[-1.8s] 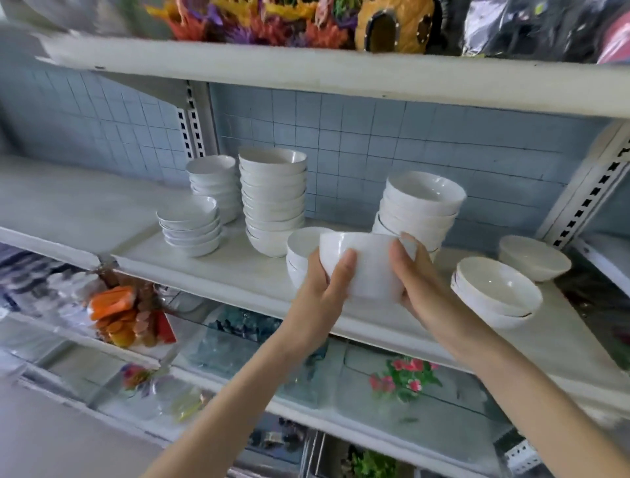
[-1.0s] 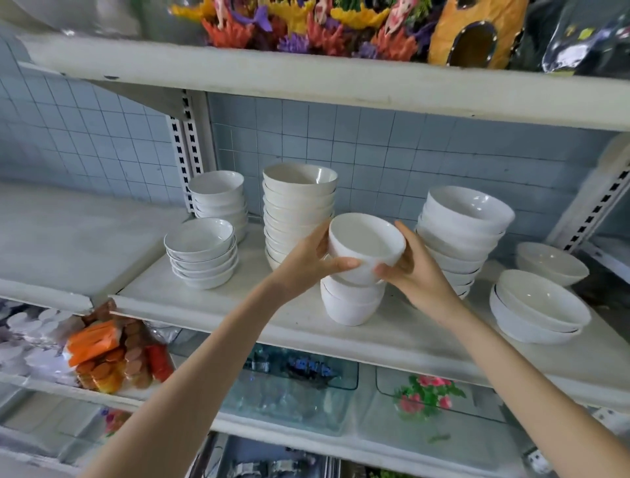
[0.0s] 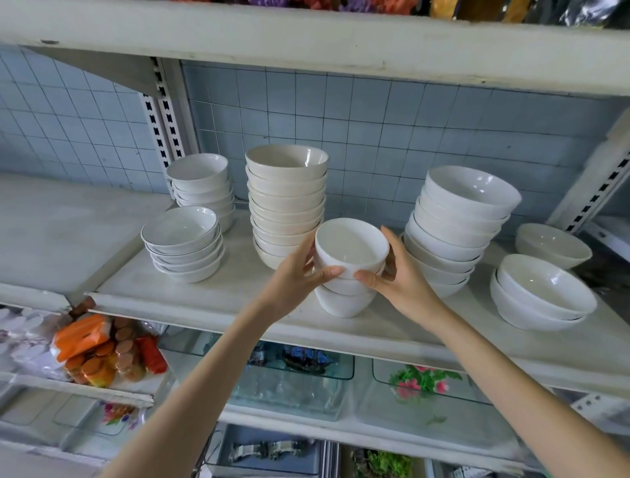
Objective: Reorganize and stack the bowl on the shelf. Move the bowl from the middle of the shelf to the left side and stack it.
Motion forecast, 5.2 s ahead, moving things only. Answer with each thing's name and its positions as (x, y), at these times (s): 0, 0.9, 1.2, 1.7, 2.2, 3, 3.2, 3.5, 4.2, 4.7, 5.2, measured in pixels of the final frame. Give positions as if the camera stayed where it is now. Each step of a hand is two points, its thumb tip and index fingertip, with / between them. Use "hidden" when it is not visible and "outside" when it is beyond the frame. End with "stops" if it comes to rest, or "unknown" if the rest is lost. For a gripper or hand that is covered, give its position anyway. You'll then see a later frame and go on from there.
cream ceramic bowl: (546, 287) (546, 287) (546, 287) (546, 287) (549, 288) (612, 271) (626, 262) (615, 279) (400, 205) (309, 139) (288, 144)
left hand: (343, 269)/(331, 233) (322, 291)/(314, 262) (346, 332)/(325, 289) (461, 328)/(438, 294) (551, 314)/(508, 276) outside/(558, 254) (622, 275)/(591, 246) (627, 276)/(573, 254) (391, 219)/(354, 185) (289, 139)/(279, 136) (272, 145)/(268, 137)
right hand: (355, 274)/(366, 233) (382, 292)/(391, 260) (447, 342)/(451, 300) (561, 336)/(579, 297) (575, 315)/(567, 279) outside/(624, 251) outside outside (461, 211)/(448, 173) (331, 126)/(341, 114) (305, 145)/(315, 138)

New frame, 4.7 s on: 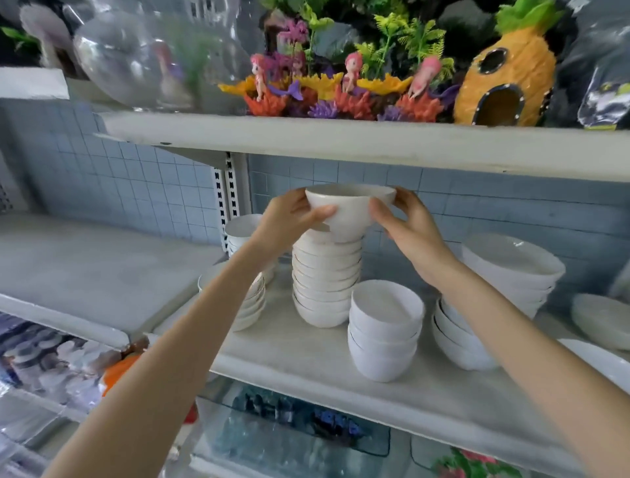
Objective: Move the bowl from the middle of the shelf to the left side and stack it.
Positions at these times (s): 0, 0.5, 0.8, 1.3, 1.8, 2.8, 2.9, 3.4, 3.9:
cream ceramic bowl: (349, 209) (330, 211) (328, 217) stops
left hand: (332, 209)/(323, 206) (317, 213)/(314, 205) (314, 223)/(312, 217) (300, 206)/(300, 214) (282, 211)/(287, 200) (445, 290)/(431, 246) (469, 286)/(448, 239) (530, 283)/(469, 233) (544, 283)/(473, 227)
right hand: (369, 199)/(378, 188) (345, 213)/(354, 206) (336, 221)/(345, 210) (333, 222)/(348, 212) (353, 225)/(376, 210) (570, 306)/(581, 269) (581, 302)/(598, 266) (572, 278)/(560, 254) (540, 277)/(533, 254)

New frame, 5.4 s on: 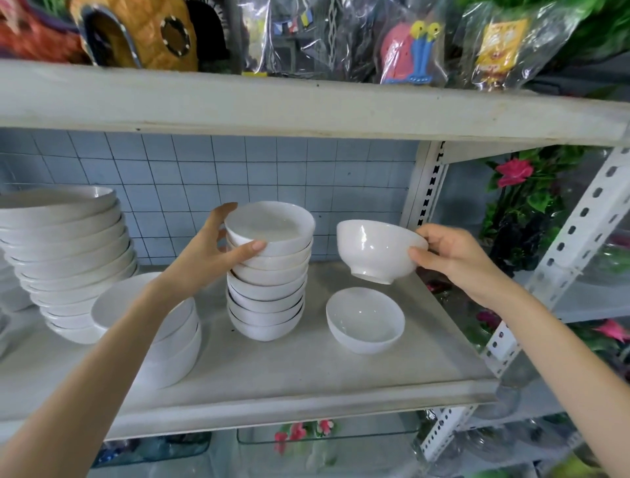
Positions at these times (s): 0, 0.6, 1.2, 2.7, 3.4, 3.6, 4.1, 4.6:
cream ceramic bowl: (380, 250) (377, 294) (367, 302) (372, 288) (236, 358) (154, 374) outside outside
left hand: (259, 241)/(241, 202) (247, 249)/(223, 208) (242, 249)/(221, 211) (251, 317)/(252, 295) (232, 409)/(213, 328) (131, 439)/(129, 340) outside outside
right hand: (405, 252)/(402, 251) (392, 304)/(390, 299) (379, 331)/(373, 324) (395, 300)/(388, 295) (263, 383)/(253, 362) (165, 429)/(173, 302) outside outside

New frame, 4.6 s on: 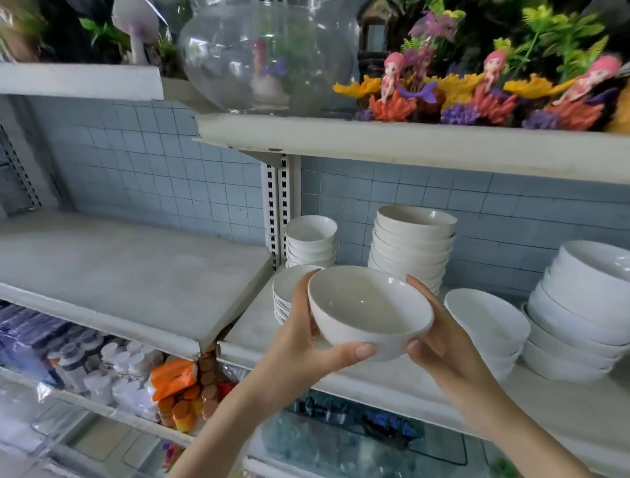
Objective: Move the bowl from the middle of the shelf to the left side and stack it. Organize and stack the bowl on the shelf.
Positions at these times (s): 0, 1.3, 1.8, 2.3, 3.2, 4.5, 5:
cream ceramic bowl: (369, 311) (444, 196) (420, 210) (419, 207) stops
left hand: (370, 348)/(338, 271) (422, 226)/(384, 201) (422, 231)/(387, 208) (413, 228)/(385, 206) (397, 228)/(371, 196) (391, 336)/(378, 293) (470, 383)/(437, 318)
right hand: (410, 345)/(400, 274) (454, 200)/(476, 186) (432, 217)/(448, 205) (432, 218)/(442, 202) (439, 219)/(447, 200) (522, 315)/(524, 287) (591, 385)/(580, 368)

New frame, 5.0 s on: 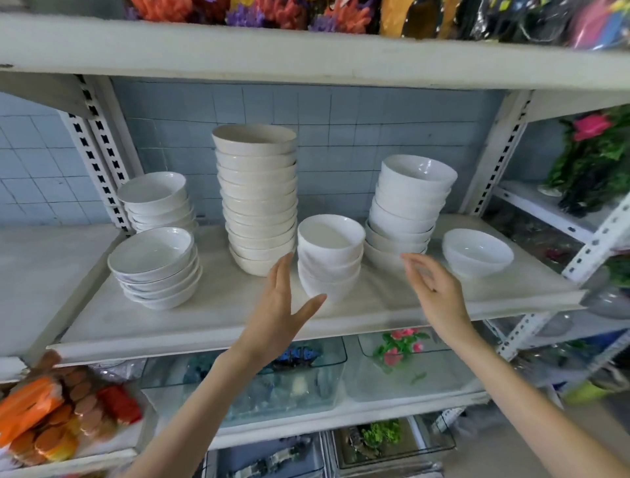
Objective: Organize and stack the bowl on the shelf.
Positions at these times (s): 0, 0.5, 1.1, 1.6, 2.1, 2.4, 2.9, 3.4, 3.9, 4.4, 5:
glossy white bowl: (418, 173) (418, 173) (418, 173) (418, 172) (422, 158) (488, 138) (505, 221) (491, 234) (480, 241) (475, 243) (475, 243)
left hand: (322, 295)/(290, 247) (433, 292)/(413, 258) (435, 203)/(400, 170) (427, 192)/(391, 164) (418, 169)/(403, 146) (496, 147)/(465, 121) (528, 241)/(481, 210) (521, 252)/(474, 221) (497, 259)/(452, 231) (493, 199)/(480, 170) (412, 216)/(387, 188)
right hand: (404, 266)/(398, 256) (465, 265)/(469, 268) (475, 223)/(469, 221) (445, 189)/(445, 167) (443, 168)/(437, 153) (524, 145)/(497, 135) (546, 233)/(507, 205) (528, 245)/(492, 221) (520, 251)/(484, 229) (483, 211)/(468, 186) (426, 207)/(421, 174)

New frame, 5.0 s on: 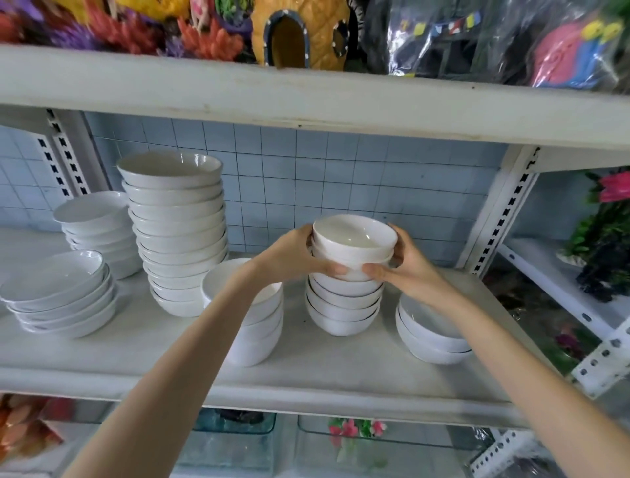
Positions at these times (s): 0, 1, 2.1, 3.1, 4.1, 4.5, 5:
pair of nested cream bowls: (353, 245) (274, 213) (120, 325) (113, 326) (103, 326) stops
left hand: (348, 275)/(333, 235) (261, 226)/(250, 198) (113, 388)/(95, 302) (97, 381)/(88, 301) (78, 317)/(18, 280) (56, 328)/outside (4, 318)/outside
right hand: (360, 267)/(375, 224) (269, 240)/(301, 186) (92, 379)/(145, 295) (76, 380)/(146, 294) (79, 369)/(136, 298) (79, 365)/(139, 294) (91, 360)/(146, 294)

